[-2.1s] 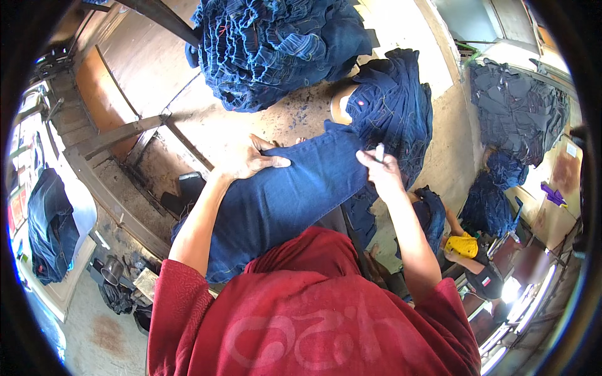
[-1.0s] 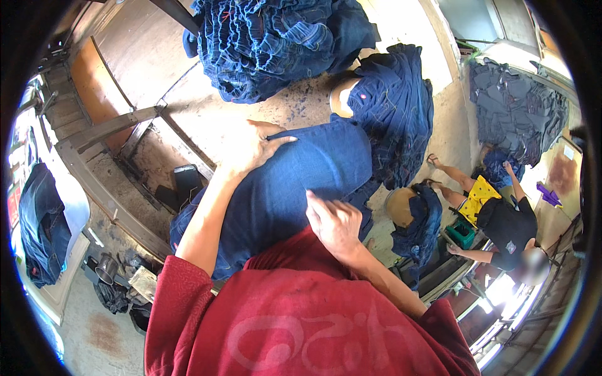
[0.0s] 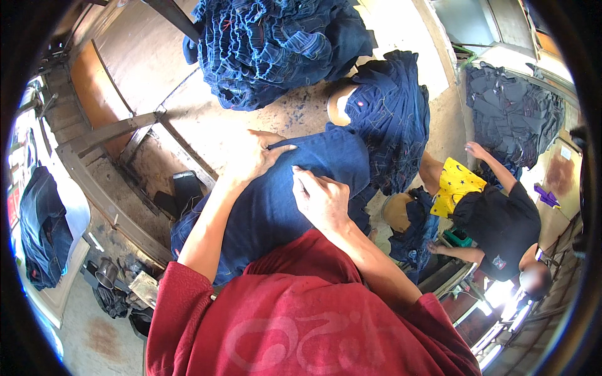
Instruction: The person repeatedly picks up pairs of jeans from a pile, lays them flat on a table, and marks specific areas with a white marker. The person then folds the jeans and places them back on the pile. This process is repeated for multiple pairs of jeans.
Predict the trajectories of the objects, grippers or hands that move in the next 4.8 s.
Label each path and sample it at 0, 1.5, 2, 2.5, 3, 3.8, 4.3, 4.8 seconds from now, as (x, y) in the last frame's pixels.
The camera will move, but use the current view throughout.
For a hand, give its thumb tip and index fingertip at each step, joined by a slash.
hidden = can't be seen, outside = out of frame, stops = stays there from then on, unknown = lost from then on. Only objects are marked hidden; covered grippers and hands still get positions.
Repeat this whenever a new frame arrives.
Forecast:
blue denim jeans: (275, 196) (276, 196) (276, 197) (277, 199) (278, 198) (265, 213) (265, 203) (262, 204)
small white marker: (296, 170) (304, 177) (302, 171) (366, 156) (385, 150) (325, 166) (232, 213) (235, 213)
left hand: (287, 149)/(278, 140) (292, 147)/(282, 141) (292, 147)/(282, 141) (286, 151)/(273, 141) (229, 225)/(225, 218) (236, 196)/(231, 189) (230, 204)/(225, 199) (230, 201)/(222, 201)
right hand: (297, 178)/(296, 172) (304, 183)/(301, 173) (304, 181)/(303, 173) (358, 163)/(362, 156) (371, 138)/(369, 149) (327, 176)/(329, 166) (235, 222)/(234, 220) (238, 222)/(237, 221)

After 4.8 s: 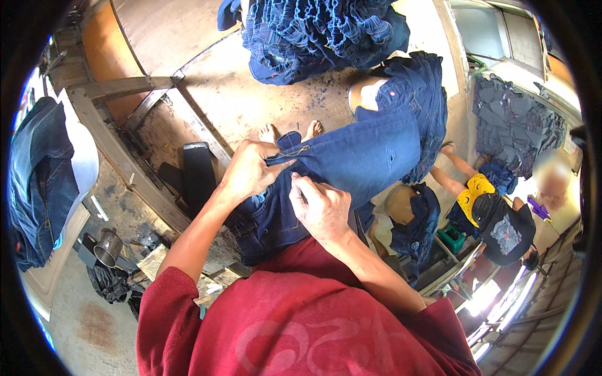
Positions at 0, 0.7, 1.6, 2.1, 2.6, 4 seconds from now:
small white marker: (295, 176) (297, 173) (298, 183) (299, 171) (299, 175) (303, 186)

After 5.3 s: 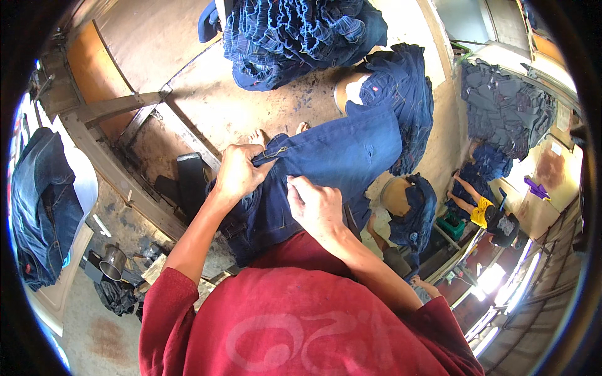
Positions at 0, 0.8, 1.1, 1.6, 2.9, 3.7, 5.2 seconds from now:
blue denim jeans: (315, 165) (301, 179) (308, 185) (315, 198) (315, 200) (305, 184) (320, 175)
small white marker: (291, 180) (368, 169) (369, 177) (345, 254) (329, 248) (394, 149) (371, 173)
left hand: (272, 159)/(264, 159) (233, 231)/(217, 236) (271, 235)/(274, 222) (294, 262)/(288, 230) (292, 260)/(284, 233) (202, 225)/(186, 231) (355, 166)/(350, 174)
right hand: (292, 188)/(294, 189) (369, 177)/(367, 169) (371, 184)/(369, 173) (338, 256)/(344, 254) (326, 249)/(336, 251) (377, 153)/(388, 146) (363, 177)/(359, 176)

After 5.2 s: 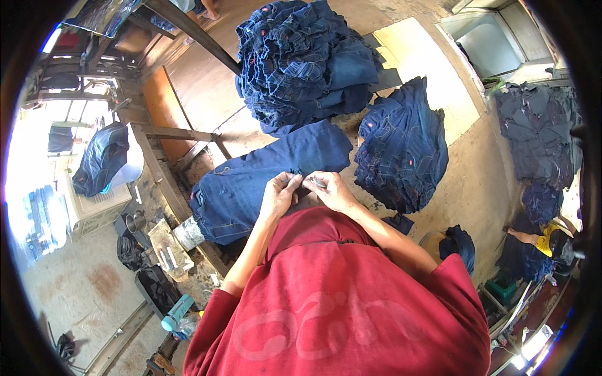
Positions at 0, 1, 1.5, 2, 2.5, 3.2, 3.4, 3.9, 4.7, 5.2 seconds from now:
blue denim jeans: (263, 177) (267, 173) (269, 174) (269, 182) (321, 164) (326, 135) (328, 125) (273, 186) (259, 184) (257, 184)
small white marker: (317, 182) (325, 174) (324, 177) (366, 166) (409, 135) (366, 192) (348, 170) (304, 205) (246, 193) (250, 197)
left hand: (297, 174)/(298, 183) (294, 179)/(296, 187) (296, 183)/(298, 188) (200, 214)/(191, 213) (238, 201)/(206, 197) (342, 145)/(346, 142) (310, 123)/(319, 119) (249, 255)/(245, 236) (265, 149)/(249, 153) (262, 137)/(252, 149)
right hand: (305, 183)/(308, 186) (313, 175)/(325, 181) (313, 178)/(324, 183) (350, 160)/(350, 167) (399, 126)/(399, 141) (343, 193)/(361, 185) (330, 177)/(345, 162) (293, 209)/(303, 218) (250, 200)/(246, 195) (250, 202)/(248, 196)

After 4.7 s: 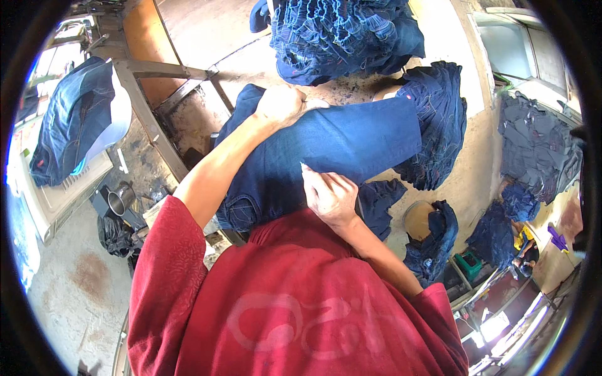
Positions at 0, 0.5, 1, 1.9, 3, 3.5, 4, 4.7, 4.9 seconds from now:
small white marker: (305, 167) (308, 172) (310, 171) (312, 170) (312, 159) (339, 157) (342, 162) (341, 167) (343, 166)
left hand: (322, 108)/(292, 107) (321, 93)/(300, 103) (317, 91)/(300, 104) (317, 90)/(300, 105) (295, 177)/(288, 172) (305, 178)/(293, 168) (315, 175)/(317, 179) (314, 184)/(317, 189) (312, 196)/(314, 180)
right hand: (309, 177)/(307, 171) (307, 177)/(306, 171) (310, 177)/(309, 174) (314, 175)/(312, 172) (310, 163)/(317, 156) (322, 157)/(326, 153) (319, 166)/(324, 166) (320, 175)/(324, 171) (323, 171)/(328, 167)

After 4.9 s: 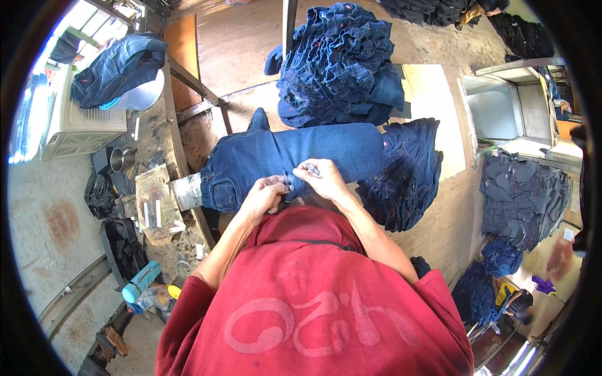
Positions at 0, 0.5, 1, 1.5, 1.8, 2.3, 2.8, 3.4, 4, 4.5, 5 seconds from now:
blue denim jeans: (286, 158) (287, 157) (289, 162) (351, 153) (474, 133) (348, 61) stops
blue denim jeans: (406, 173) (406, 173) (406, 173) (406, 173) (406, 173) (406, 173) (407, 169) (425, 155) (324, 154) (288, 169) (320, 158)
small white marker: (312, 170) (303, 180) (419, 172) (472, 170) (550, 209) (471, 166) (419, 202) (422, 171) (385, 175) (371, 195) (419, 168)
left hand: (282, 190)/(287, 181) (276, 205)/(280, 167) (223, 131)/(215, 143) (317, 131)/(314, 128) (459, 75)/(456, 72) outside (327, 117)/(329, 110) (413, 130)/(419, 136) (277, 143)/(280, 145) (210, 144)/(213, 151) (319, 160)/(321, 139)
right hand: (295, 170)/(300, 171) (298, 182)/(306, 183) (392, 158)/(383, 169) (468, 152)/(466, 158) (554, 188)/(549, 191) (463, 167)/(461, 165) (412, 205)/(420, 201) (415, 176)/(427, 166) (368, 170)/(379, 166) (382, 177)/(366, 180) (424, 152)/(414, 159)

